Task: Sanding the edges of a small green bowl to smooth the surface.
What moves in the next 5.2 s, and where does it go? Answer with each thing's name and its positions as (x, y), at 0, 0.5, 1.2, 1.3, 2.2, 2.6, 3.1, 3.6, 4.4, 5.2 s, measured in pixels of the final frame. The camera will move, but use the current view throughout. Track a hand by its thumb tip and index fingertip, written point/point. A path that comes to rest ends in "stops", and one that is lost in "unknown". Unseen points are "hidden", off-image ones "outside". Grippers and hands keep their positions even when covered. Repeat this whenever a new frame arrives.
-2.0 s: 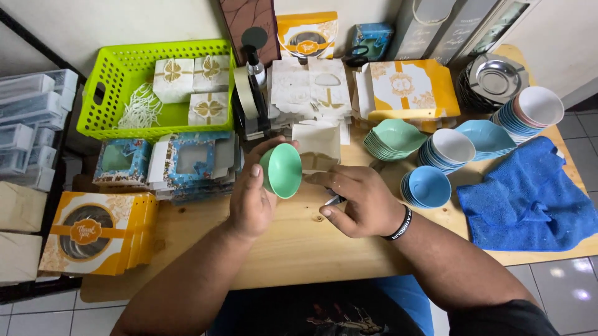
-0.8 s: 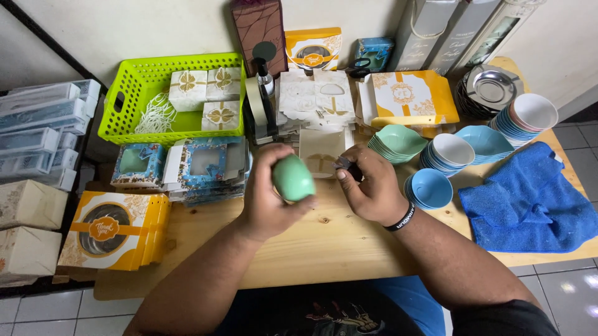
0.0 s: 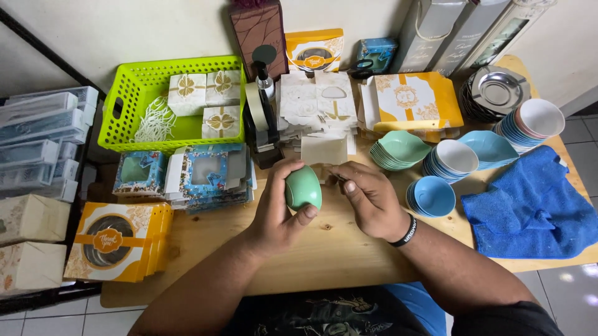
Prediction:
small dark metal scraping tool: (342, 180) (339, 193) (340, 195) (340, 194) (341, 202) (339, 198) (340, 194) (343, 189) stops
left hand: (314, 208)/(300, 165) (319, 211)/(298, 166) (321, 209)/(304, 169) (319, 208)/(303, 169) (319, 213)/(311, 172) (318, 205)/(302, 165) (325, 211)/(304, 169) (317, 206)/(307, 186) (318, 206)/(306, 193) (323, 206)/(306, 197)
right hand: (348, 174)/(324, 172) (330, 199)/(320, 181) (332, 193)/(320, 192) (330, 192)/(319, 189) (326, 203)/(317, 195) (326, 204)/(323, 192) (327, 199)/(325, 188) (331, 192)/(327, 180) (329, 192)/(321, 176) (331, 187)/(323, 179)

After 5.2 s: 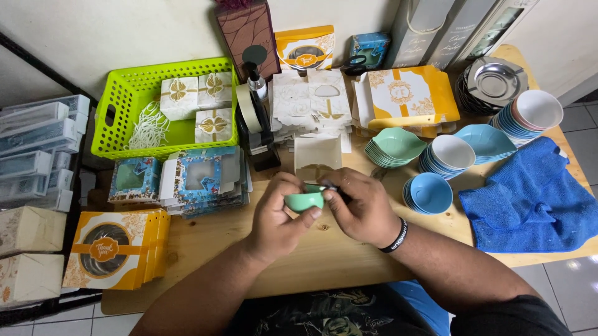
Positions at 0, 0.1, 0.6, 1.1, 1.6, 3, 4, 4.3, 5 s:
small dark metal scraping tool: (335, 189) (339, 186) (338, 199) (330, 216) (354, 203) (327, 203) (330, 201) (334, 201) (328, 202)
left hand: (318, 208)/(301, 199) (328, 217)/(306, 208) (295, 206)/(296, 190) (317, 217)/(301, 161) (307, 232)/(296, 176) (305, 206)/(305, 175) (301, 205)/(302, 174) (288, 194)/(308, 168) (288, 192)/(308, 166)
right hand: (325, 188)/(317, 181) (331, 183)/(323, 177) (322, 203)/(323, 196) (316, 210)/(298, 190) (333, 212)/(326, 191) (325, 204)/(313, 191) (325, 205)/(312, 189) (328, 203)/(313, 185) (330, 202)/(317, 198)

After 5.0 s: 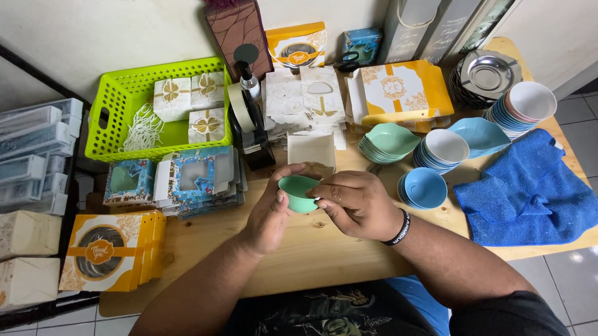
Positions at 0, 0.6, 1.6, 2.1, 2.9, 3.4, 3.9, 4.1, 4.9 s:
left hand: (281, 190)/(301, 164) (291, 197)/(299, 166) (282, 199)/(305, 166) (286, 200)/(305, 166) (288, 194)/(305, 163) (287, 197)/(310, 166) (275, 182)/(315, 171) (277, 185)/(312, 168) (271, 180)/(318, 182)
right hand: (322, 199)/(310, 196) (316, 204)/(309, 192) (320, 198)/(309, 190) (320, 199)/(310, 192) (322, 195)/(310, 187) (321, 196)/(309, 184) (320, 197)/(310, 186) (324, 194)/(312, 191) (324, 202)/(314, 193)

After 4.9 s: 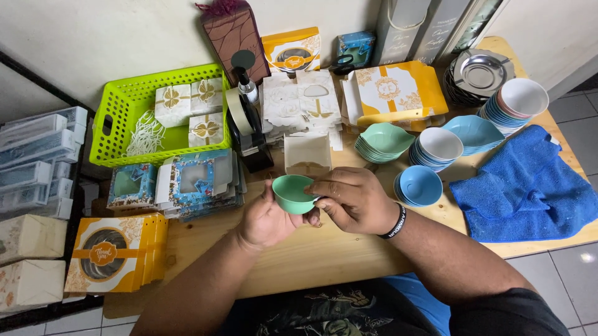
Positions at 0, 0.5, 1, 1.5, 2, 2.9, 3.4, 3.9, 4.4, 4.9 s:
small round green bowl: (295, 193) (290, 197) (288, 197) (306, 197) (308, 197) (314, 201) (311, 199) (313, 214) (314, 221) (321, 215)
small dark metal scraping tool: (320, 199) (347, 177) (316, 235) (338, 188) (330, 203) (335, 213) (334, 212) (327, 231) (329, 228) (343, 228)
left hand: (268, 181)/(314, 182) (258, 213)/(298, 172) (295, 221)/(280, 174) (290, 204)/(300, 196) (303, 201)/(305, 204) (297, 196)/(301, 195) (295, 198)/(297, 197) (303, 204)/(307, 206) (312, 224)/(313, 212) (297, 207)/(308, 189)
right hand: (318, 200)/(309, 191) (341, 178)/(330, 163) (302, 252)/(295, 219) (318, 185)/(311, 186) (301, 219)/(307, 178) (311, 225)/(310, 187) (315, 231)/(315, 183) (312, 230)/(297, 205) (312, 235)/(299, 207) (314, 245)/(313, 195)

